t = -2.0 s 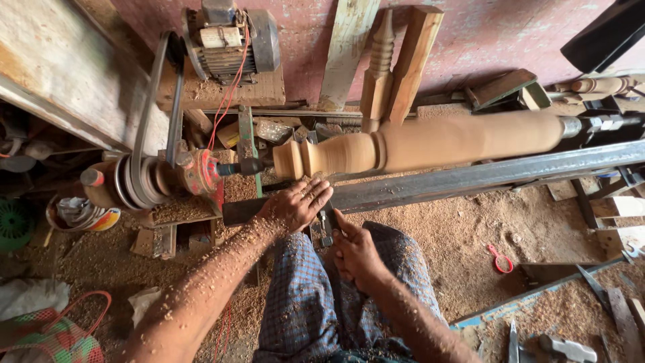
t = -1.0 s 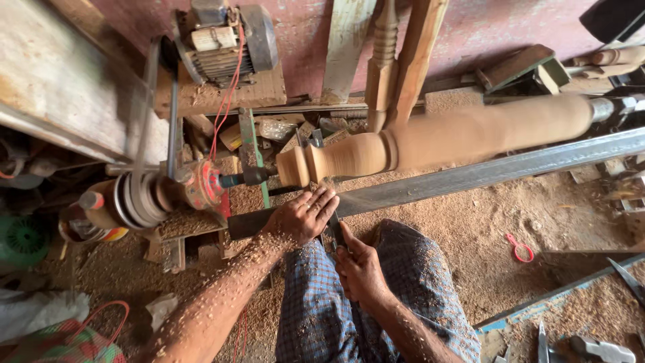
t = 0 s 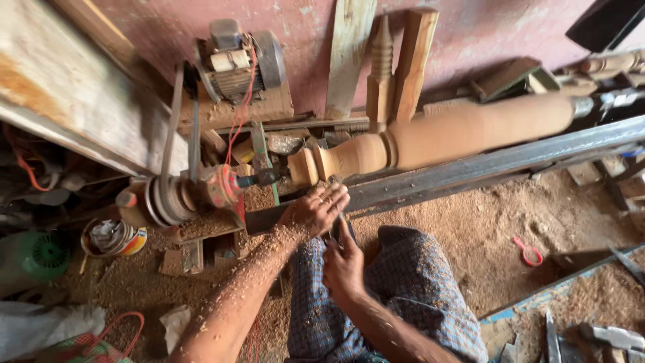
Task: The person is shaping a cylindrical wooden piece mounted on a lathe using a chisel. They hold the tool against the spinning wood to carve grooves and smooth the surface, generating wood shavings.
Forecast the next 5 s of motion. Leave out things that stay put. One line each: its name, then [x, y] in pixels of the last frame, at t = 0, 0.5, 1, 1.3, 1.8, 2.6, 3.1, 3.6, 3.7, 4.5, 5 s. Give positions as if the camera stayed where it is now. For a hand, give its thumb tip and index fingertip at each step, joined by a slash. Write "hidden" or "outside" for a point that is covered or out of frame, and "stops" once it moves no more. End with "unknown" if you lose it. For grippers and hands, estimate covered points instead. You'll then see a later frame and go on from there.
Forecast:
flat dark steel chisel: [338, 224] [352, 252] [326, 233] [323, 229] [326, 223] [320, 226] [322, 225] [327, 227] [329, 223] [318, 224] [318, 219]
left hand: [335, 219]/[348, 198] [334, 258]/[345, 243] [301, 235]/[321, 212] [301, 222]/[320, 205] [302, 217]/[319, 201] [301, 217]/[320, 201] [300, 219]/[320, 200] [299, 215]/[319, 199] [299, 218]/[317, 200] [298, 215]/[316, 197] [298, 215]/[310, 194]
right hand: [331, 247]/[344, 223] [363, 289]/[358, 262] [327, 263]/[334, 234] [324, 256]/[330, 226] [329, 248]/[332, 222] [320, 254]/[328, 225] [323, 256]/[332, 226] [333, 247]/[330, 221] [335, 248]/[330, 222] [322, 250]/[325, 222] [326, 240]/[326, 217]

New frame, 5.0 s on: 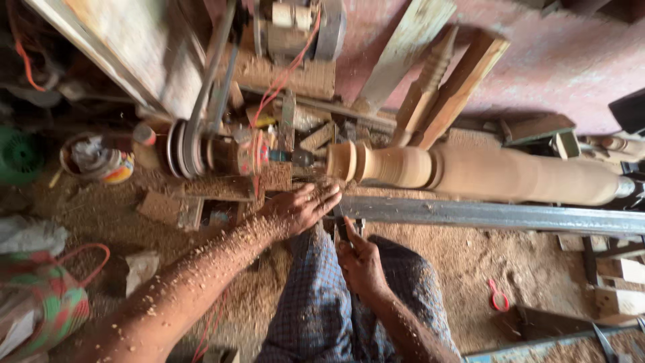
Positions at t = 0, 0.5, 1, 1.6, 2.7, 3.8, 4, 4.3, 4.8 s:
flat dark steel chisel: [340, 222] [333, 225] [324, 228] [333, 226] [323, 229] [329, 235] [329, 232] [332, 230] [335, 228]
left hand: [320, 212]/[338, 194] [320, 214]/[337, 194] [316, 219]/[336, 196] [316, 220]/[334, 196] [317, 220]/[338, 196] [312, 216]/[342, 210] [310, 218]/[344, 206] [316, 217]/[347, 205] [313, 214]/[341, 204]
right hand: [342, 247]/[346, 221] [336, 250]/[340, 222] [313, 253]/[330, 224] [331, 250]/[338, 223] [308, 249]/[327, 226] [321, 261]/[337, 235] [321, 258]/[337, 232] [323, 257]/[338, 231] [332, 256]/[341, 228]

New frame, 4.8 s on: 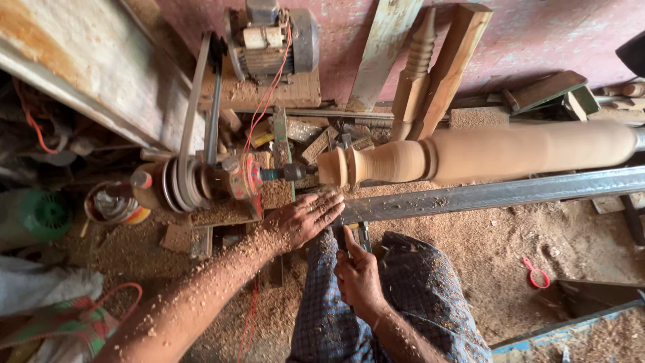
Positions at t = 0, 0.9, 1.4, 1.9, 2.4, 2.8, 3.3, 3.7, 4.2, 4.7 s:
flat dark steel chisel: [339, 230] [333, 228] [331, 232] [337, 229] [341, 223] [340, 220] [334, 225] [320, 229] [331, 227] [326, 231]
right hand: [339, 259]/[345, 229] [333, 255]/[338, 227] [323, 254]/[336, 229] [331, 255]/[342, 228] [337, 250]/[345, 223] [345, 246]/[345, 219] [338, 251]/[340, 223] [313, 253]/[327, 226] [331, 254]/[337, 225] [320, 256]/[331, 228]

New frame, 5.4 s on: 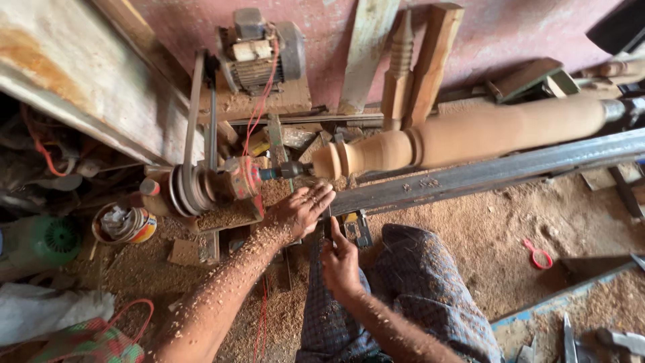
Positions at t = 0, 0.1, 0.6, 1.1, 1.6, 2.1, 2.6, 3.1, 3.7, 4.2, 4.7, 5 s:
flat dark steel chisel: [326, 222] [332, 224] [333, 230] [335, 228] [337, 220] [341, 214] [389, 270] [360, 230] [340, 231] [337, 230] [338, 228] [345, 227]
left hand: [314, 224]/[332, 193] [315, 221]/[332, 192] [319, 217]/[339, 205] [320, 225]/[341, 199] [312, 218]/[334, 194] [312, 223]/[330, 192] [374, 269]/[377, 263] [350, 274]/[344, 261] [328, 218]/[342, 205] [327, 220]/[341, 206] [327, 221]/[343, 202] [329, 219]/[346, 202]
right hand: [324, 247]/[332, 222] [332, 246]/[336, 220] [331, 253]/[341, 227] [336, 251]/[341, 226] [344, 242]/[342, 217] [349, 233]/[343, 210] [424, 272]/[393, 261] [373, 262]/[374, 249] [335, 257]/[344, 230] [327, 256]/[341, 231] [332, 257]/[342, 230] [347, 256]/[351, 231]

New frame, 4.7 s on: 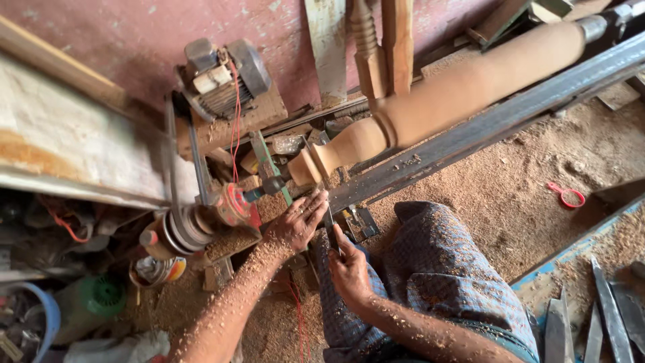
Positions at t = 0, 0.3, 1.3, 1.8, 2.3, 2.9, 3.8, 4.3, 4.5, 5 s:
flat dark steel chisel: [330, 224] [336, 221] [352, 207] [346, 218] [337, 225] [336, 227] outside outside outside hidden
left hand: [316, 220]/[325, 199] [318, 218]/[329, 198] [319, 218]/[339, 192] [321, 216]/[338, 197] [323, 217]/[331, 203] [325, 218]/[328, 203] [370, 274]/[377, 270] [434, 271]/[434, 272] [454, 268]/[454, 268] [485, 289]/[484, 280]
right hand: [329, 254]/[334, 225] [344, 250]/[343, 224] [369, 225]/[358, 204] [354, 241]/[352, 217] [342, 251]/[345, 226] [339, 254]/[343, 227] outside outside outside outside

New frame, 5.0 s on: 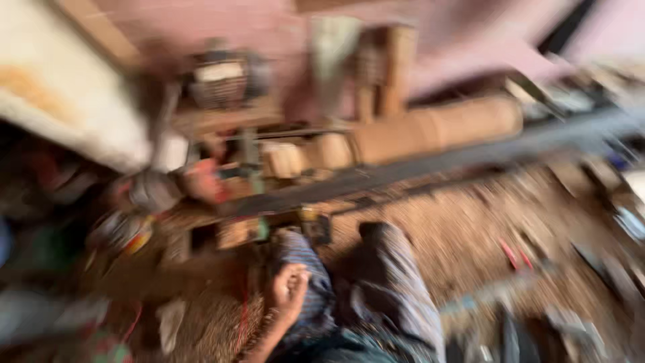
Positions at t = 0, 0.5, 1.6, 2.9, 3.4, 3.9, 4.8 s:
narrow chisel with teal band and pale handle: [365, 227] [200, 231] [179, 196] [177, 190] [167, 191] [165, 193] [163, 201]
left hand: [301, 276]/[301, 269] [187, 276]/[172, 241] [186, 224]/[199, 203] [191, 217]/[201, 193] [186, 216]/[198, 197] stops
right hand: [439, 244]/[446, 233] [249, 249]/[243, 227] [212, 224]/[206, 211] [231, 223]/[219, 200] [225, 233]/[211, 206] [219, 239]/[210, 209] [218, 232]/[208, 204]

